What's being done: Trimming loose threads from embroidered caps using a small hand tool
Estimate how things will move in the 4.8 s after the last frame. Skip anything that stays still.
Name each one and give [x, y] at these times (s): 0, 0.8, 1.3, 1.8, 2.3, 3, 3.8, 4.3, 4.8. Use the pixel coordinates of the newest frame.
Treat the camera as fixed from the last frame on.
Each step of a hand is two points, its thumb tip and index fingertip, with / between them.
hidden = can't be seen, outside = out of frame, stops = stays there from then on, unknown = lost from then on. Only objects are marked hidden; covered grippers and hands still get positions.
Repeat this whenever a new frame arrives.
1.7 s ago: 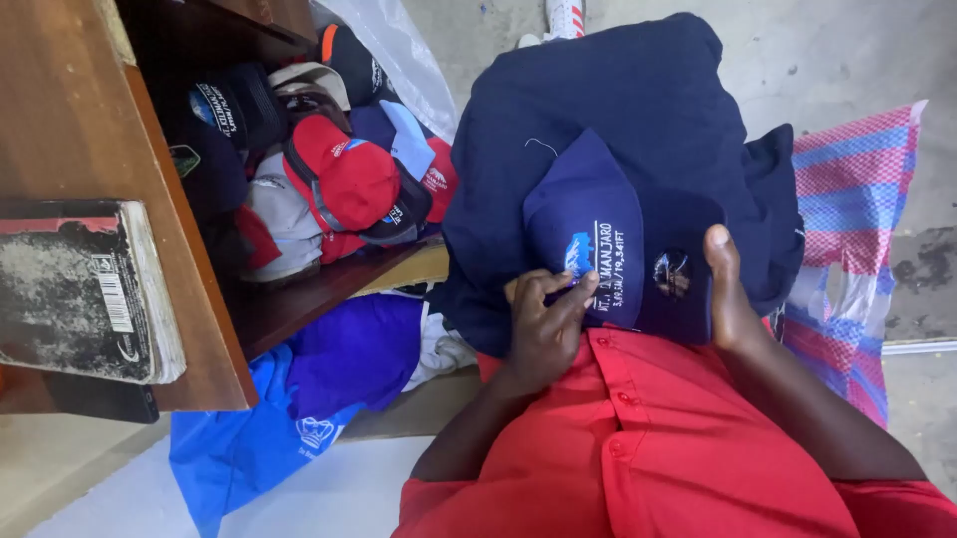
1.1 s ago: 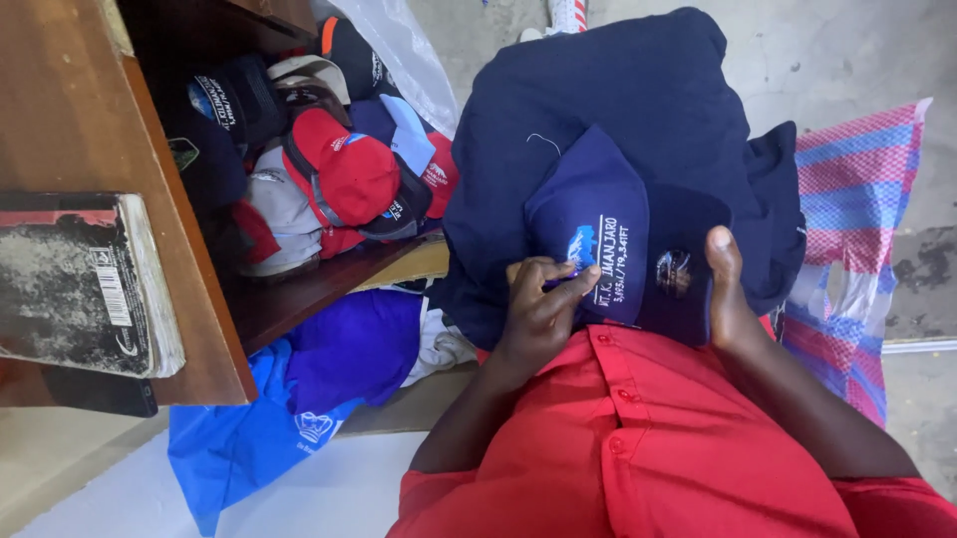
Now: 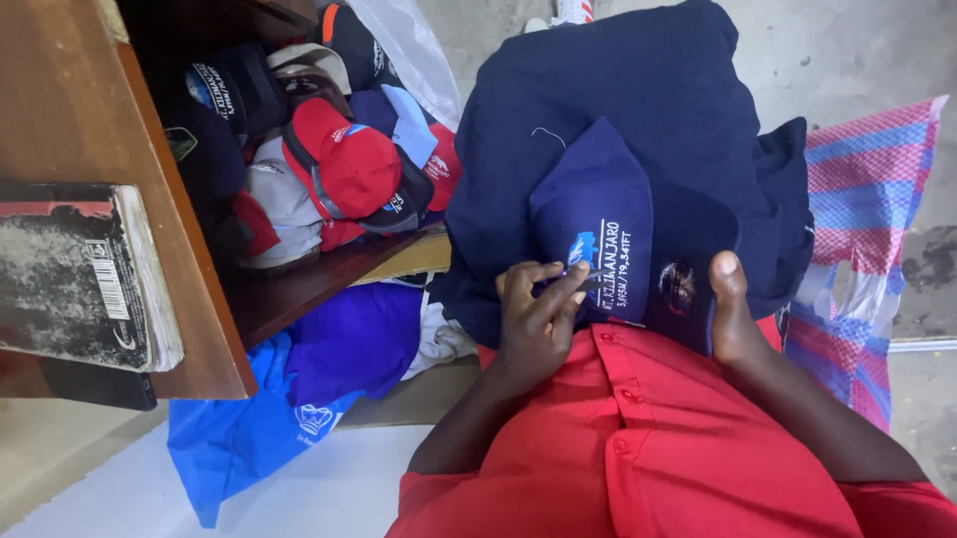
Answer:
right hand: [731, 269]/[720, 253] [762, 295]/[731, 274] [723, 262]/[685, 242] [709, 262]/[659, 238] [714, 273]/[666, 253] [703, 272]/[658, 247] [707, 268]/[667, 234] [696, 259]/[658, 233] [693, 254]/[656, 223]

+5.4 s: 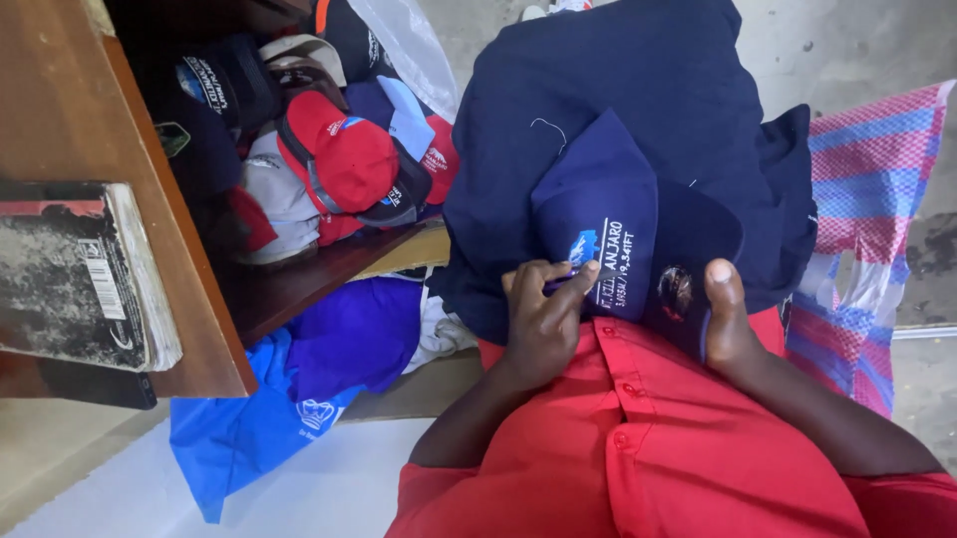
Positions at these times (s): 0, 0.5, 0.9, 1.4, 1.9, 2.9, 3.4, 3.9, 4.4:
right hand: [695, 272]/[660, 230] [704, 281]/[661, 235] [703, 288]/[668, 241] [706, 285]/[677, 234] [725, 272]/[681, 246] [714, 293]/[675, 272] [714, 268]/[661, 248] [710, 299]/[678, 266] [695, 295]/[670, 246]

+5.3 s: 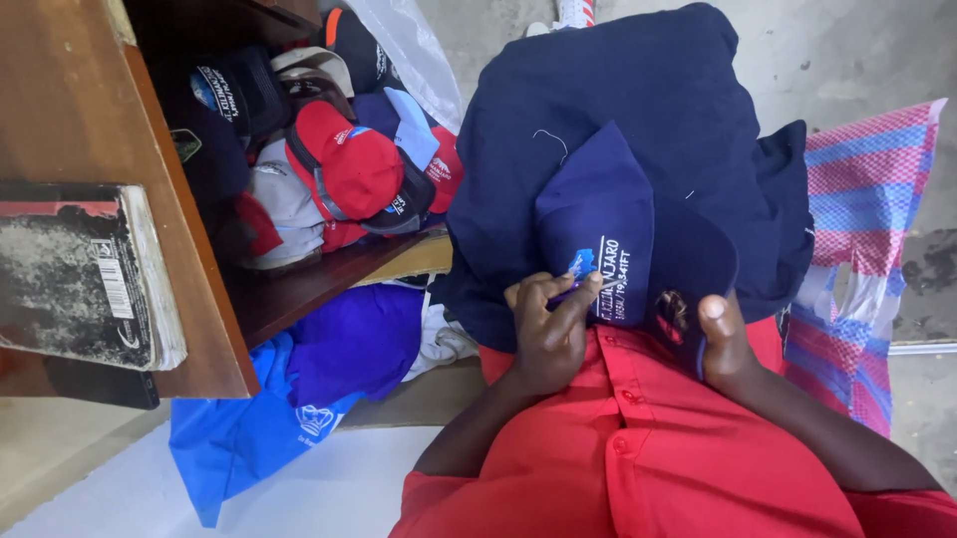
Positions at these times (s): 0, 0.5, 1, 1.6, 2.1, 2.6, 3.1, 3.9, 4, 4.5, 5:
navy Mt. Kilimanjaro embroidered cap: [631, 251] [649, 239] [680, 235] [661, 256] [641, 244] [644, 254] [638, 256] [641, 260] [640, 257] [643, 245] [650, 245]
small purple thread snips: [570, 291] [575, 282] [577, 289] [569, 297] [565, 272] [561, 282] [569, 289] [557, 269] [556, 265] [552, 311] [557, 313]
left hand: [591, 292]/[603, 279] [595, 297]/[597, 268] [624, 307]/[627, 281] [617, 313]/[618, 286] [597, 289]/[597, 264] [601, 299]/[606, 274] [614, 298]/[617, 274] [598, 283]/[600, 264] [598, 278]/[600, 260] [609, 324]/[607, 298] [612, 326]/[610, 298]
right hand: [711, 295]/[689, 247] [744, 329]/[706, 267] [784, 340]/[724, 253] [769, 336]/[724, 283] [728, 325]/[699, 300] [734, 345]/[716, 325] [717, 344]/[691, 317] [734, 338]/[699, 310] [734, 334]/[700, 304] [734, 370]/[692, 279] [748, 369]/[694, 270]

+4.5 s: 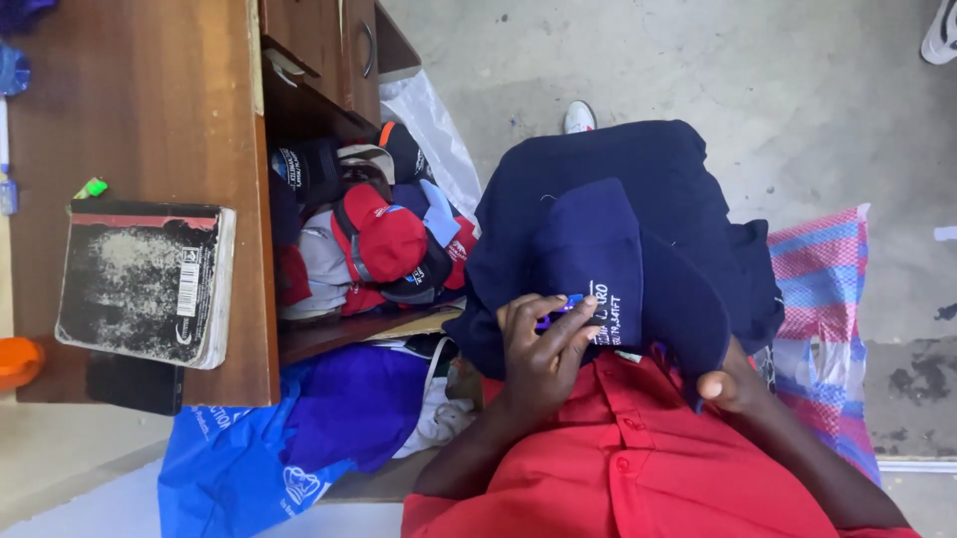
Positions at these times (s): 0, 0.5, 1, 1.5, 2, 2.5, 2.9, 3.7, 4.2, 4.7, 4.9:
small purple thread snips: [555, 315] [558, 316] [556, 314] [556, 317] [556, 307] [563, 308] [552, 316] [544, 288] [549, 313] [555, 315] [558, 315]
left hand: [600, 328]/[597, 301] [602, 329]/[600, 301] [598, 328]/[598, 300] [600, 325]/[601, 300] [598, 313]/[598, 297] [601, 318]/[599, 300] [593, 328]/[591, 299] [581, 291]/[573, 268] [589, 326]/[585, 300] [595, 327]/[593, 301] [596, 325]/[596, 302]
right hand: [705, 383]/[664, 311] [717, 382]/[666, 308] [719, 381]/[665, 308] [723, 378]/[666, 307] [724, 378]/[664, 300] [709, 374]/[675, 306] [743, 328]/[679, 276] [663, 319]/[614, 290] [749, 286]/[694, 253] [744, 295]/[697, 255] [742, 299]/[698, 258]

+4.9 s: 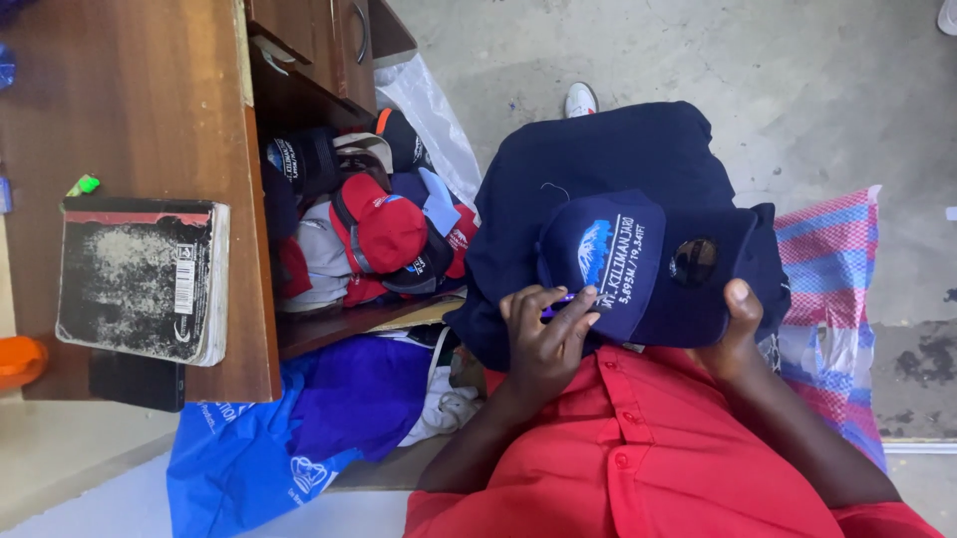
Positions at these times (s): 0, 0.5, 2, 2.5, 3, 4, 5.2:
small purple thread snips: [558, 305] [553, 305] [550, 315] [554, 312] [559, 311] [568, 315] [577, 330]
left hand: [596, 314]/[596, 291] [590, 316]/[586, 292] [588, 322]/[585, 302] [591, 323]/[591, 303] [596, 319]/[595, 304] [593, 318]/[582, 290] [602, 327]/[581, 305]
right hand: [748, 284]/[702, 243] [732, 291]/[692, 252] [715, 299]/[667, 277] [718, 298]/[673, 266] [725, 289]/[670, 264] [742, 295]/[671, 261] [757, 297]/[711, 239]

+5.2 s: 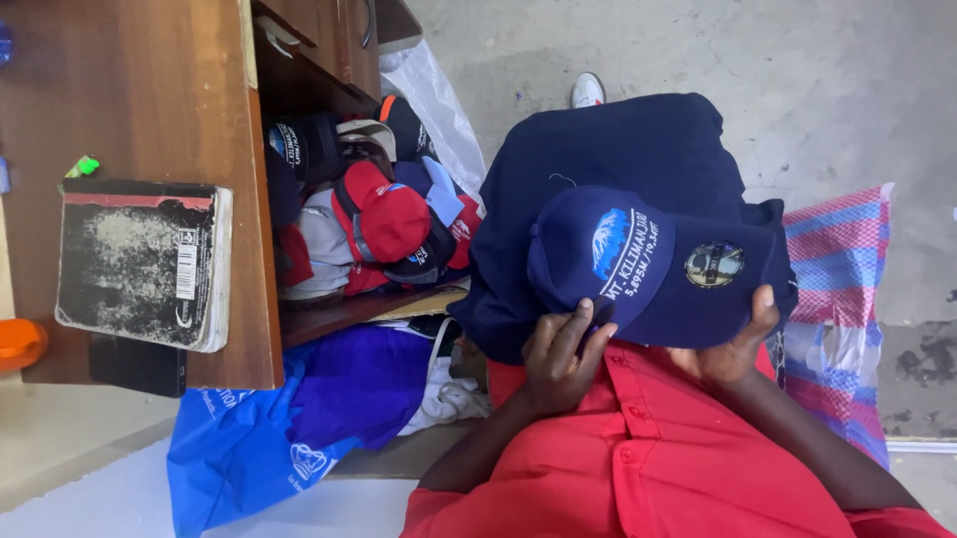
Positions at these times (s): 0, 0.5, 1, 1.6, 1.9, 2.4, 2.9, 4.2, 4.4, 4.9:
small purple thread snips: [585, 326] [584, 322] [580, 324] [554, 301] [552, 301] [555, 299] [558, 302] [568, 307] stops
left hand: [610, 324]/[589, 301] [601, 321]/[584, 305] [603, 324]/[591, 303] [597, 316]/[595, 287] [594, 318]/[592, 292] [589, 318]/[593, 293] [591, 320]/[591, 296] [609, 321]/[604, 297] [621, 322]/[616, 303] [611, 313]/[604, 298]
right hand: [770, 295]/[724, 236] [783, 296]/[734, 246] [767, 298]/[709, 281] [750, 278]/[686, 248] [749, 272]/[679, 245] [746, 272]/[683, 245] [744, 268]/[676, 245] [720, 282]/[660, 264] [713, 285]/[651, 268] [722, 283]/[659, 264]

